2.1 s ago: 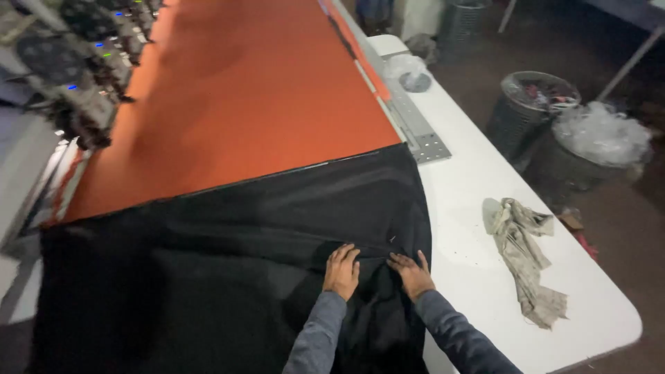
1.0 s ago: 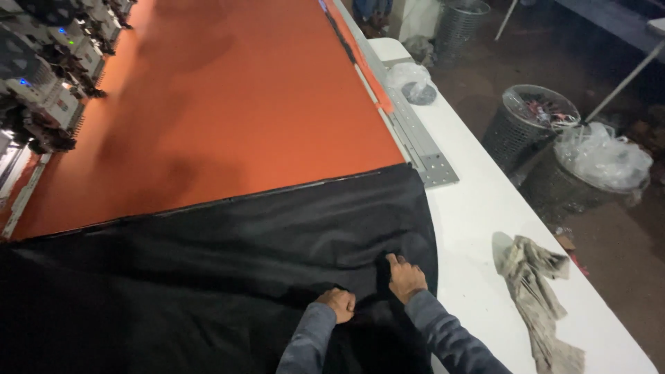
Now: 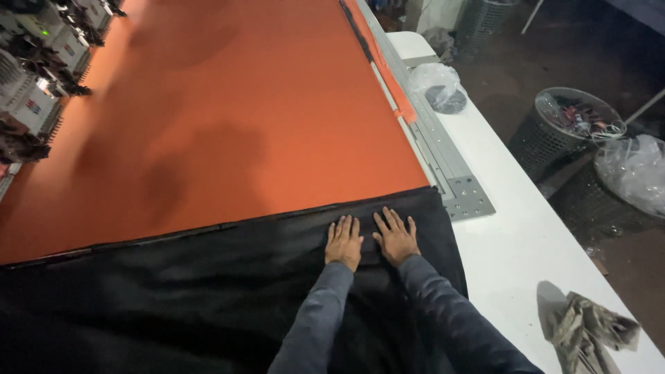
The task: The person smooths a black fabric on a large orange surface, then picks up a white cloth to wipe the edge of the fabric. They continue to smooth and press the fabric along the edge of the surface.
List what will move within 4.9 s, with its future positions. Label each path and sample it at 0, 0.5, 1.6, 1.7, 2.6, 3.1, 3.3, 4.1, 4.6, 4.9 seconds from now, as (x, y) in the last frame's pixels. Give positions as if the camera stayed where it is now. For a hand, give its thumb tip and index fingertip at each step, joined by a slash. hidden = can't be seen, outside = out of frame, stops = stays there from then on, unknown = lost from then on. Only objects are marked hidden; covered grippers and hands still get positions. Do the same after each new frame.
long black frame clip: (359, 205) (376, 199) (379, 200) (379, 202) (368, 218) (384, 257) stops
long black frame clip: (270, 218) (270, 218) (270, 218) (270, 218) (270, 218) (303, 214) (294, 217) (282, 219) (278, 226) (283, 253)
left hand: (363, 237)/(356, 220) (371, 206)/(367, 200) (379, 201)/(365, 194) (379, 202)/(364, 195) (339, 200)/(331, 201) (287, 217)/(283, 215) (287, 219)/(285, 219) (262, 223)/(252, 218) (253, 227)/(242, 217) (213, 248)/(207, 236)
right hand: (373, 233)/(374, 215) (376, 205)/(380, 198) (379, 201)/(388, 194) (380, 201)/(388, 195) (383, 215)/(388, 209) (343, 239)/(347, 227) (301, 222)/(307, 210) (264, 222)/(273, 211) (258, 226)/(271, 218) (260, 260)/(273, 253)

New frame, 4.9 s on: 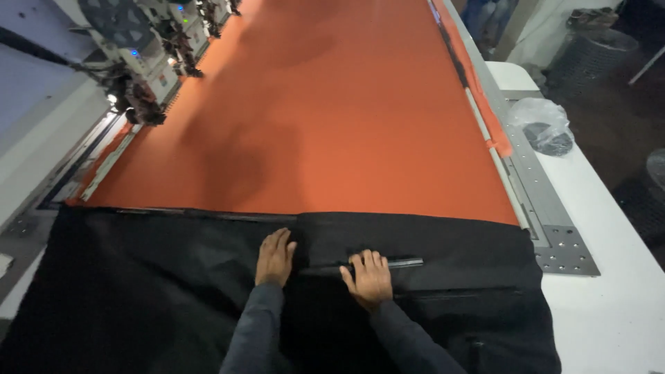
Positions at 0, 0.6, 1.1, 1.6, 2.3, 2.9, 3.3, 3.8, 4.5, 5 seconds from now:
long black frame clip: (364, 266) (375, 287) (386, 287) (386, 287) (386, 287) (386, 287) (386, 287) (386, 287) (301, 287) (377, 289)
long black frame clip: (241, 217) (255, 221) (259, 220) (258, 222) (257, 228) (276, 278) stops
long black frame clip: (151, 212) (151, 212) (151, 212) (151, 212) (151, 212) (152, 219) (152, 219) (156, 214) (214, 275) (214, 275)
left hand: (296, 243)/(290, 231) (258, 222)/(255, 215) (260, 221)/(253, 215) (253, 226)/(243, 218) (215, 208)/(215, 211) (138, 216)/(144, 212) (139, 220)/(135, 213) (135, 212)/(130, 207) (143, 284)/(143, 266) (256, 303)/(253, 277)
right hand: (342, 267)/(355, 263) (364, 268)/(367, 269) (299, 241)/(302, 232) (255, 222)/(271, 212) (258, 219)/(272, 219) (203, 234)/(206, 230) (144, 218)/(166, 209) (143, 212)/(165, 212) (263, 299)/(277, 273) (348, 340)/(372, 313)

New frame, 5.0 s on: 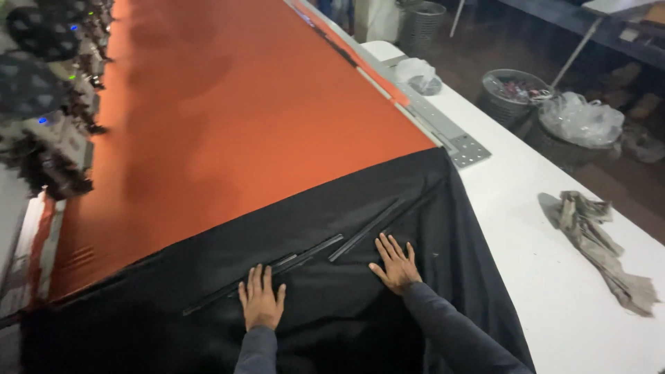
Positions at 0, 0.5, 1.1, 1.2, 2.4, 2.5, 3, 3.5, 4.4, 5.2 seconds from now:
off-white cloth strip: (601, 247) (601, 247) (601, 247) (601, 247) (551, 273) (549, 280) (570, 319) (509, 308) (439, 288) (413, 312)
left hand: (283, 284)/(268, 267) (282, 290)/(266, 271) (413, 290)/(410, 272) (452, 283)/(446, 268) (526, 278)/(506, 272) (514, 290)/(501, 282) (480, 309)/(475, 312) (410, 273)/(400, 274) (350, 289)/(341, 286) (377, 291)/(371, 280)
right hand: (370, 264)/(376, 239) (393, 267)/(394, 241) (471, 270)/(457, 253) (502, 260)/(490, 243) (539, 291)/(535, 289) (543, 303)/(534, 298) (559, 329)/(542, 325) (504, 292)/(492, 286) (451, 239)/(445, 234) (427, 304)/(406, 255)

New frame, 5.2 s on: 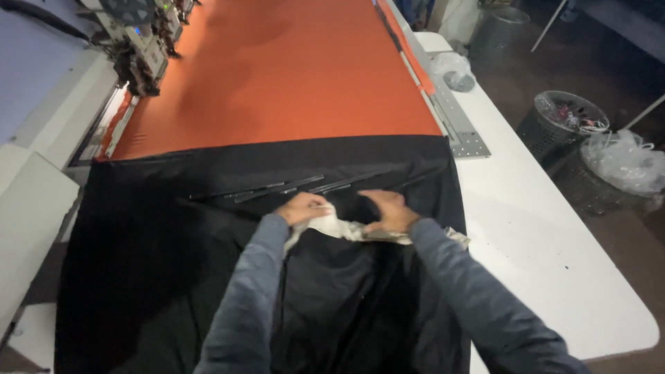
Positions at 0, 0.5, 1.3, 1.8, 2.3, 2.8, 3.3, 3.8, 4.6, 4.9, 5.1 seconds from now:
off-white cloth strip: (348, 230) (364, 215) (383, 213) (381, 214) (341, 196) (310, 210) (321, 200) (322, 216) (332, 222) (326, 203) (302, 203)
left hand: (330, 212)/(330, 207) (329, 227)/(323, 225) (344, 168)/(338, 163) (313, 159)/(314, 155) (195, 211)/(195, 209) (137, 237)/(138, 237) (163, 233)/(163, 228) (173, 219)/(176, 235) (348, 203)/(352, 208) (313, 204)/(315, 206) (277, 211)/(285, 215)
right hand: (362, 230)/(360, 191) (366, 207)/(369, 207) (376, 203)/(380, 189) (379, 192)/(358, 198) (402, 185)/(399, 193) (430, 178)/(428, 184) (443, 161)/(438, 158) (401, 187)/(398, 180) (405, 182)/(402, 176) (439, 173)/(432, 166) (444, 166)/(440, 172)

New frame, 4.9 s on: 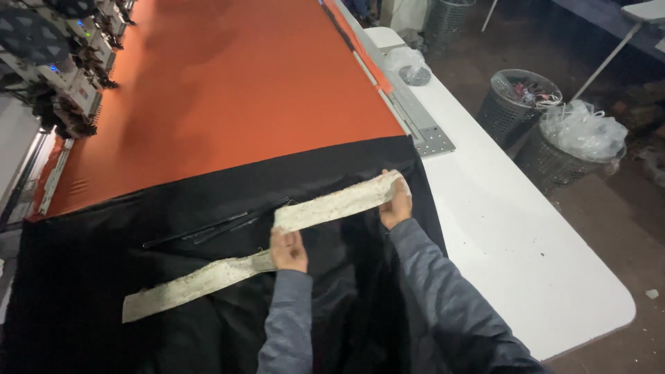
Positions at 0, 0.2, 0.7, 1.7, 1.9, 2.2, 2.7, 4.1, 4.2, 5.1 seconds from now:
off-white cloth strip: (283, 229) (254, 234) (291, 238) (328, 243) (320, 247) (309, 248) (273, 196) (253, 184) (254, 188) (253, 179)
left hand: (274, 228)/(277, 228) (236, 241)/(247, 243) (190, 280)/(172, 286) (162, 299)/(132, 313) (147, 296)/(145, 305) (185, 238)/(183, 241) (63, 200)/(60, 212) (71, 219)/(62, 225) (71, 221)/(61, 225) (81, 211)/(71, 213)
right hand: (398, 177)/(391, 171) (402, 169)/(401, 175) (413, 157)/(410, 159) (450, 196)/(459, 183) (442, 201)/(446, 181) (403, 176)/(413, 175) (420, 143)/(432, 142) (396, 141)/(412, 141) stops

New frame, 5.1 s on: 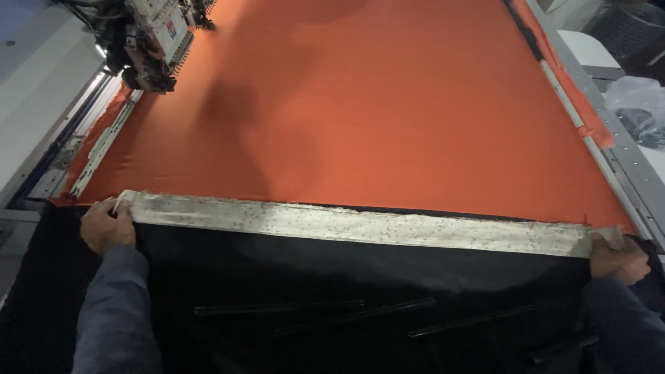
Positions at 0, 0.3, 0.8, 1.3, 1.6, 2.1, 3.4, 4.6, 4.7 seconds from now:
off-white cloth strip: (364, 225) (368, 224) (368, 224) (375, 224) (368, 224) (363, 223) (369, 227) (400, 231) (388, 228)
left hand: (125, 204)/(112, 202) (129, 203)/(102, 196) (169, 207)/(161, 196) (151, 210)/(116, 207) (169, 209)/(153, 196) (169, 210)/(138, 204) (267, 223)/(267, 201) (437, 231)/(445, 223) (463, 236)/(472, 225)
right hand: (595, 235)/(620, 243) (609, 239)/(629, 237) (570, 238)/(575, 224) (596, 246)/(619, 228) (573, 243)/(584, 225) (580, 243)/(595, 225) (571, 246)/(579, 225) (617, 272)/(617, 254) (619, 316)/(603, 289)

